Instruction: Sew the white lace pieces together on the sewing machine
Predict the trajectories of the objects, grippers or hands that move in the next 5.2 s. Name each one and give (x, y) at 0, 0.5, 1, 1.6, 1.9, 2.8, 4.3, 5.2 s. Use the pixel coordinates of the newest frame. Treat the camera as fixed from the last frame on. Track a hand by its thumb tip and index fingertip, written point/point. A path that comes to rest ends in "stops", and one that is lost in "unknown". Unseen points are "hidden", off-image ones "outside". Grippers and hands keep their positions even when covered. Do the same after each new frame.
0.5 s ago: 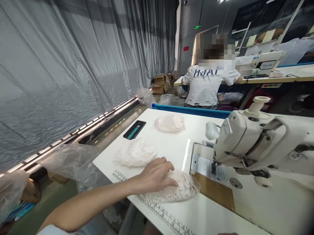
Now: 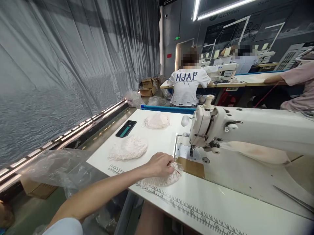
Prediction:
white patterned lace piece: (167, 175) outside outside outside outside outside outside outside
left hand: (174, 171)/(172, 172) outside outside outside outside outside outside outside

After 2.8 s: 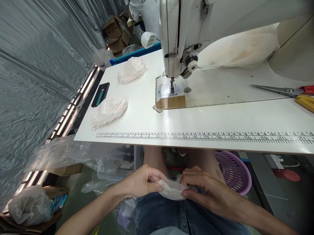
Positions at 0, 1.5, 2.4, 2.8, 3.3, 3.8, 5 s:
white patterned lace piece: (171, 189) (175, 190) (172, 189) (175, 194) (175, 194) (174, 195) (175, 200)
left hand: (172, 190)/(173, 188) (174, 196)/(173, 191) (170, 196)/(173, 186) (176, 194)/(174, 194) (175, 191)/(171, 192) (173, 202)/(174, 194) (170, 200)/(170, 195)
right hand: (182, 191)/(186, 197) (179, 188)/(183, 194) (180, 190)/(182, 194) (180, 193)/(182, 194) (186, 191)/(180, 187) (180, 190)/(178, 193) (184, 190)/(183, 200)

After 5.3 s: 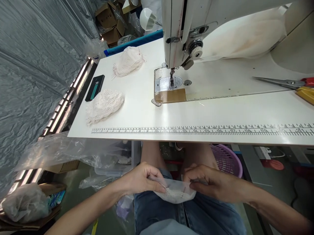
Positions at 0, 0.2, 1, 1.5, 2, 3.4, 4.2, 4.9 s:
sheer white mesh and lace piece: (175, 191) (173, 191) (164, 187) (160, 182) (159, 187) (162, 189) (164, 191) (168, 189)
white patterned lace piece: (175, 195) (173, 194) (165, 190) (160, 183) (160, 190) (163, 192) (165, 194) (168, 192)
left hand: (170, 194)/(169, 190) (170, 193)/(168, 189) (157, 192)/(155, 189) (155, 184)/(150, 182) (156, 193)/(150, 192) (161, 195)/(155, 190) (161, 191)/(162, 189) (163, 189)/(163, 186)
right hand: (188, 185)/(186, 195) (184, 195)/(185, 195) (183, 180)/(176, 163) (179, 187)/(177, 192) (176, 197)/(171, 188) (173, 204)/(158, 172) (172, 200)/(178, 201) (174, 195)/(180, 196)

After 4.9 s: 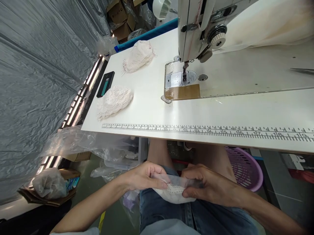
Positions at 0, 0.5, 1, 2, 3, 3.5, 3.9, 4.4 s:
sheer white mesh and lace piece: (176, 189) (177, 191) (177, 191) (183, 192) (181, 186) (174, 178) (168, 163) (183, 185)
white patterned lace piece: (175, 192) (177, 193) (178, 194) (183, 194) (182, 188) (174, 179) (168, 163) (180, 179)
left hand: (170, 188)/(170, 186) (172, 191)/(175, 186) (168, 192)/(175, 188) (175, 195)/(176, 193) (176, 193)/(174, 189) (172, 186)/(167, 181) (170, 157)/(164, 161) (180, 192)/(177, 175)
right hand: (182, 195)/(187, 197) (181, 196)/(188, 197) (183, 196)/(191, 202) (191, 193)/(198, 199) (190, 188)/(195, 193) (185, 169)/(184, 171) (173, 173)/(165, 166) (182, 176)/(182, 179)

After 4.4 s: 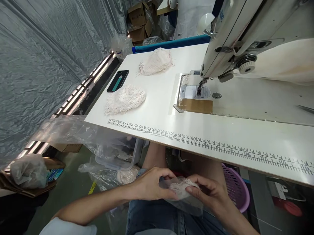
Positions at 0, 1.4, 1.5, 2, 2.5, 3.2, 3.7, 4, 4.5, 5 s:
sheer white mesh and lace piece: (184, 196) (181, 199) (181, 198) (181, 200) (183, 206) (186, 209) (183, 204) (183, 202) (184, 200) (184, 203)
white patterned lace piece: (182, 189) (181, 200) (181, 200) (183, 199) (183, 210) (186, 212) (185, 206) stops
left hand: (181, 202)/(178, 184) (177, 196)/(177, 195) (179, 192)/(177, 196) (175, 201)/(174, 199) (176, 218)/(174, 208) (176, 221)/(179, 211) (172, 207)/(177, 205) (171, 204)/(179, 202) (172, 211)/(181, 196) (180, 214)/(181, 202)
right hand: (185, 186)/(183, 190) (186, 197)/(188, 203) (186, 194)/(190, 202) (186, 202)/(186, 202) (184, 203)/(187, 210) (187, 205)/(188, 212) (191, 200)/(190, 204) (190, 197)/(192, 201) (188, 199)/(189, 203) (189, 204)/(188, 205)

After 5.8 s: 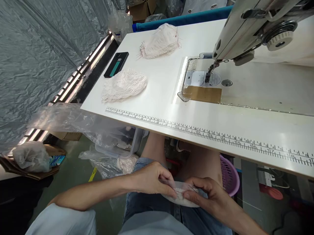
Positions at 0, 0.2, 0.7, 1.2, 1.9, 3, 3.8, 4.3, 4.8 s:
left hand: (182, 200)/(175, 195) (178, 198)/(172, 194) (183, 201)/(177, 195) (180, 200)/(177, 196) (181, 200)/(176, 195) (181, 193)/(176, 192) (181, 194)/(178, 192) (180, 195)/(176, 192) (181, 196)/(179, 193)
right hand: (180, 195)/(185, 200) (183, 198)/(186, 199) (183, 198)/(183, 197) (182, 196)/(191, 204) (181, 191)/(188, 201) (186, 188)/(184, 186) (184, 185)/(187, 193) (184, 184)/(188, 193) (182, 192)/(178, 185)

